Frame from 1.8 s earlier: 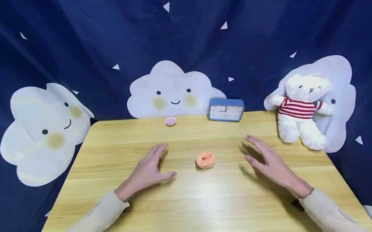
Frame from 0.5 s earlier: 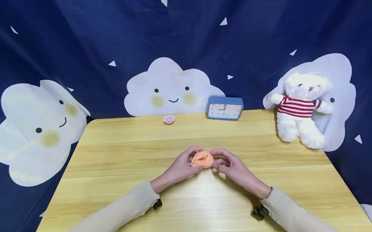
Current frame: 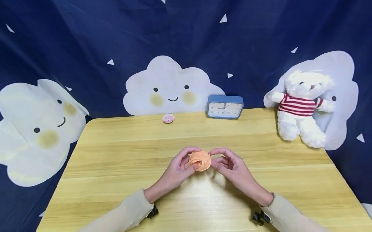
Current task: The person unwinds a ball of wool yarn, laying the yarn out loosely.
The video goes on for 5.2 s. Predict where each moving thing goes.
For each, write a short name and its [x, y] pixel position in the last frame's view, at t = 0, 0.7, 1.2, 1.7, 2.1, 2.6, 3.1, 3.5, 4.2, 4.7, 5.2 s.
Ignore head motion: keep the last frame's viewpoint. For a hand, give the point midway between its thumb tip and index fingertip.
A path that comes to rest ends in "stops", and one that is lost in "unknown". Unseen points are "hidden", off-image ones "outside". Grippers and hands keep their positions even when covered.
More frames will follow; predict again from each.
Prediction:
ball of peach wool yarn: [200, 160] [196, 163] [195, 166] [196, 167] [186, 165] [180, 164] [171, 162] [165, 156] [152, 150] [160, 148] [164, 148]
left hand: [199, 160] [201, 161] [203, 166] [203, 169] [196, 162] [187, 166] [179, 160] [170, 155] [157, 148] [161, 145] [163, 144]
right hand: [212, 160] [205, 164] [203, 164] [207, 163] [217, 160] [233, 156] [250, 153] [257, 152] [260, 157] [260, 157] [208, 160]

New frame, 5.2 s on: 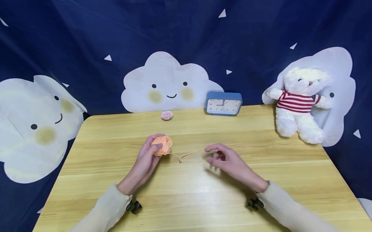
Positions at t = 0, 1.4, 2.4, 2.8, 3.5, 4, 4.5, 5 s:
ball of peach wool yarn: [162, 145] [166, 153] [162, 150] [161, 151] [159, 148] [163, 148] [170, 147] [173, 148]
left hand: [161, 141] [171, 150] [163, 146] [163, 144] [160, 143] [165, 142] [169, 140] [172, 141]
right hand: [206, 156] [219, 147] [248, 142] [256, 141] [259, 142] [251, 140] [199, 154] [183, 158]

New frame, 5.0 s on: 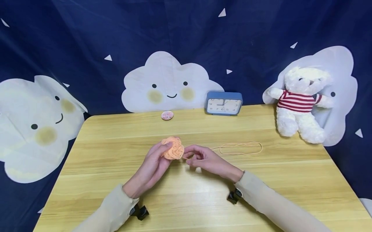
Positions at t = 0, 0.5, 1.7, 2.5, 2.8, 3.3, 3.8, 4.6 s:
ball of peach wool yarn: [173, 148] [172, 148] [157, 151] [156, 149] [160, 147] [162, 147] [164, 146] [165, 147]
left hand: [172, 141] [172, 142] [160, 144] [157, 142] [158, 141] [159, 142] [160, 141] [163, 141]
right hand: [184, 158] [192, 158] [244, 142] [266, 143] [266, 140] [234, 140] [199, 146] [200, 147]

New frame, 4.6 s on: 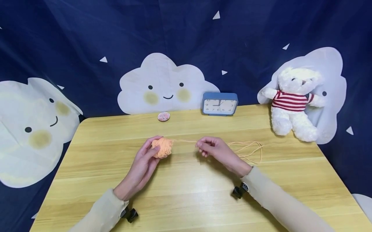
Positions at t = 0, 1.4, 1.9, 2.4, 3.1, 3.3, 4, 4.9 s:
ball of peach wool yarn: [162, 148] [154, 147] [154, 147] [155, 146] [158, 147] [157, 147] [161, 148] [163, 147]
left hand: [160, 142] [150, 143] [149, 142] [151, 142] [153, 143] [154, 143] [156, 143] [159, 143]
right hand: [196, 147] [264, 146] [272, 143] [269, 142] [257, 135] [244, 136] [201, 145] [201, 152]

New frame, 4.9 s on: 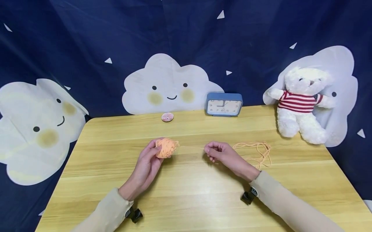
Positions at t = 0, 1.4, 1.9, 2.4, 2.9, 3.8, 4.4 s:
ball of peach wool yarn: [166, 148] [160, 147] [157, 147] [157, 146] [156, 146] [158, 146] [159, 146]
left hand: [162, 144] [156, 142] stops
right hand: [204, 153] [240, 141] [261, 142] [282, 143] [284, 143] [263, 141] [222, 145]

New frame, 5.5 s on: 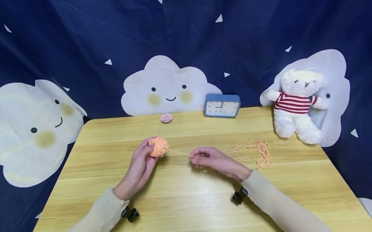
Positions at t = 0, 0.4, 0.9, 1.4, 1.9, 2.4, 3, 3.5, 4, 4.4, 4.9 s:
ball of peach wool yarn: [159, 147] [157, 147] [155, 146] [152, 146] [151, 146] [151, 146] [152, 146] [153, 145] [154, 145] [157, 145] [157, 145]
left hand: [154, 143] [153, 142] [151, 141] [148, 141] [146, 142] [145, 141] [147, 142] [148, 141] [150, 140] stops
right hand: [191, 161] [206, 145] [230, 140] [253, 142] [267, 144] [276, 145] [273, 145] [275, 141] [235, 145] [203, 152] [191, 158]

